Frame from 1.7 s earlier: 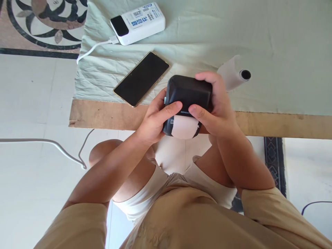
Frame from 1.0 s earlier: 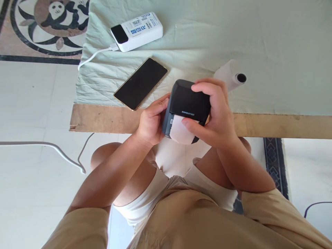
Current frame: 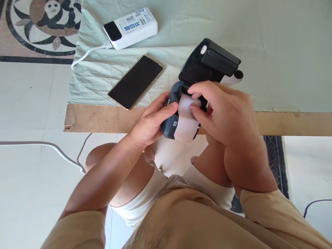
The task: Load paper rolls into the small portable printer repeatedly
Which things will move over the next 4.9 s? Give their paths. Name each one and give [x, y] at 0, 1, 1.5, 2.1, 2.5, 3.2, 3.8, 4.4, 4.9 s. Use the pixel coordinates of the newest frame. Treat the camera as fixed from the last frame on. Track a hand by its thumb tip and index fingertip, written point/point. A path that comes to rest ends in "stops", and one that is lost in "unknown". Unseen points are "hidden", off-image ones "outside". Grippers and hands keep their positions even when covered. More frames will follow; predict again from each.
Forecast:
black portable printer: [184, 107] [175, 98] [174, 100] [177, 99] [176, 99] [171, 101] [167, 101] stops
white paper roll with narrow core: [189, 107] [213, 83] [204, 88] stops
white paper roll with wide black core: [234, 77] [234, 77] [234, 77] [243, 71] [244, 70] [245, 73] [225, 110] [184, 135] [170, 124]
left hand: [180, 99]/[185, 97] [156, 84]/[171, 89] [161, 88]/[173, 90] [155, 92]/[171, 91] [154, 94]/[168, 89] [167, 96]/[159, 92] [192, 154]/[187, 111] [187, 153]/[185, 112] [180, 141]/[173, 109]
right hand: [194, 108]/[188, 96] [199, 94]/[207, 82] [235, 82]/[242, 60] [238, 74]/[251, 57] [243, 71]/[252, 59] [244, 75]/[251, 58] [205, 91]/[208, 81] [189, 163]/[189, 107] unknown

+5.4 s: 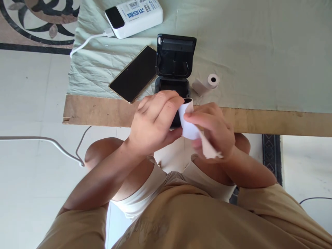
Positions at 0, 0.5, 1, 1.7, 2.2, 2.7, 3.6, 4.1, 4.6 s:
black portable printer: [173, 82] [173, 82] [174, 96] [173, 95] [168, 92] [171, 93] [174, 90] [172, 89] [177, 93]
white paper roll with wide black core: [189, 119] [188, 119] [225, 90] [194, 100] [195, 100] [212, 98] [264, 86] [238, 112] [234, 87]
left hand: [188, 127]/[188, 103] [203, 119]/[199, 95] [163, 102]/[154, 86] [163, 93]/[156, 107] [156, 87]/[151, 96] [160, 83]/[164, 91] [164, 78]/[179, 82] [165, 76]/[180, 81] [165, 80]/[187, 89]
right hand: [175, 151]/[177, 122] [181, 136]/[205, 95] [217, 92]/[222, 77] [198, 106]/[187, 84] [202, 105]/[192, 78] [221, 105]/[209, 75] [253, 99]/[264, 71] [228, 120]/[227, 101] [225, 99]/[234, 79]

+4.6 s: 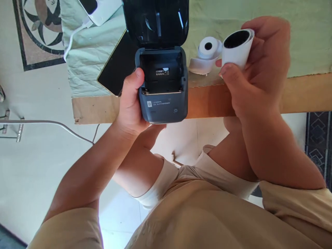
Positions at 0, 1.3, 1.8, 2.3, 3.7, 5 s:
black portable printer: [161, 76] [167, 79] [164, 75] [187, 74] [190, 71] [181, 66]
white paper roll with wide black core: [237, 50] [244, 50] [257, 52] [222, 69] [191, 96] [175, 92]
left hand: [140, 63]/[171, 69] [136, 48]/[175, 70] [141, 56]/[168, 58] [170, 58]/[177, 59] [188, 89]/[176, 50] [156, 57]/[163, 60]
right hand: [223, 72]/[236, 35] [229, 66]/[250, 50] [245, 60]/[253, 54] [211, 92]/[220, 70] [203, 65]/[203, 65] [187, 76]/[192, 28]

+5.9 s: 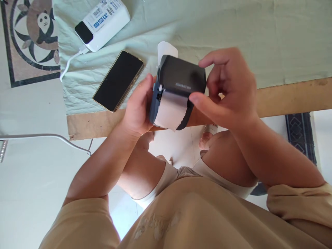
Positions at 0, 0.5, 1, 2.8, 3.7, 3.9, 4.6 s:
black portable printer: [176, 91] [180, 89] [167, 89] hidden [171, 86] [171, 83] [169, 81]
white paper roll with narrow core: [167, 51] [167, 51] hidden [196, 83] [172, 80] [176, 73] [169, 89]
white paper roll with wide black core: [171, 111] [179, 97] [248, 50] [230, 50] stops
left hand: [149, 64]/[175, 78] [163, 75]/[173, 91] [149, 82]/[163, 86] unknown
right hand: [186, 96]/[193, 70] [187, 99]/[183, 90] [233, 73]/[234, 36] [193, 70]/[191, 70] [174, 87]/[167, 64] [177, 80]/[177, 77] [176, 93]/[173, 103]

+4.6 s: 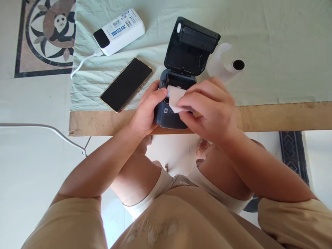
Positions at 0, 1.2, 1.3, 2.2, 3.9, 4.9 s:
black portable printer: [176, 90] [178, 99] [177, 100] [178, 96] stops
white paper roll with narrow core: [177, 97] [179, 121] [178, 121] [177, 117] [284, 62] [265, 73]
left hand: [165, 83]/[172, 88] [171, 91]/[174, 82] [174, 89]/[175, 85] [166, 79]/[174, 87] [171, 89]/[174, 97] [171, 88]/[180, 95]
right hand: [182, 101]/[178, 110] [184, 102]/[187, 74] [182, 102]/[187, 75] unknown

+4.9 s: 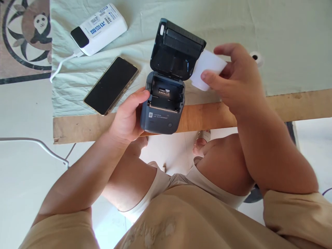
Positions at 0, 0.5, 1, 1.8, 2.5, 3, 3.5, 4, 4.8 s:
white paper roll with wide black core: [210, 70] [210, 78] [212, 66] [215, 76] [173, 92] [166, 95] [163, 110] [164, 123] [162, 124]
left hand: [154, 87]/[165, 95] [146, 87]/[160, 97] [146, 87]/[157, 98] [146, 87]/[158, 99] [152, 87]/[160, 95] [152, 86]/[162, 94] [166, 104]/[159, 94] [167, 106]/[160, 95] unknown
right hand: [201, 75]/[208, 58] [203, 78]/[206, 68] [212, 63]/[214, 65] [207, 72]/[207, 60] [173, 104]/[150, 70] [172, 94]/[172, 98] [170, 116]/[167, 106] [170, 109]/[172, 99] [168, 109]/[168, 79]

